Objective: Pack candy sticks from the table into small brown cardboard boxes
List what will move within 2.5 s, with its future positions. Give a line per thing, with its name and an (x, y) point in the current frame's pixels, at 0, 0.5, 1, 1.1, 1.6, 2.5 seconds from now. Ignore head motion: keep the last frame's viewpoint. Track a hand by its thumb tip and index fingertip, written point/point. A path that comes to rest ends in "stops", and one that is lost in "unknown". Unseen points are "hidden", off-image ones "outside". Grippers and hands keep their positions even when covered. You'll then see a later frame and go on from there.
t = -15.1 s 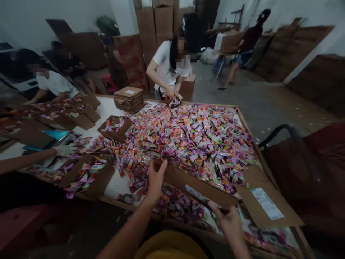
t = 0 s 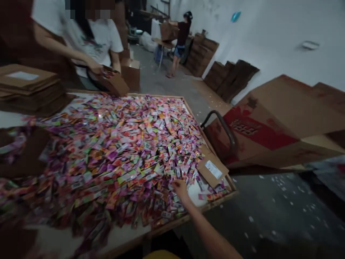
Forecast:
small brown cardboard box with label: (212, 169) (220, 162) (217, 172) (203, 191) (125, 255) outside
right hand: (173, 187)/(172, 188) (222, 169)/(224, 171) (220, 184)/(218, 176) (209, 186)/(204, 178) (158, 198)/(153, 197) (144, 233)/(139, 209)

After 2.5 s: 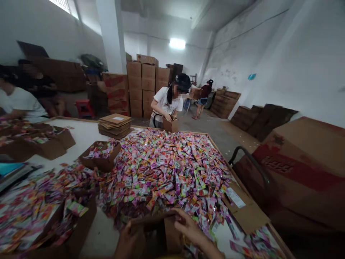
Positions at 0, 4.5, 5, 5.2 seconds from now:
small brown cardboard box with label: (154, 234) (78, 233) (103, 203) hidden
left hand: (142, 225)/(140, 219) outside/(75, 256) unknown
right hand: (172, 223)/(169, 208) (69, 228)/(79, 219) (142, 190)/(140, 186) (212, 195)/(213, 197)

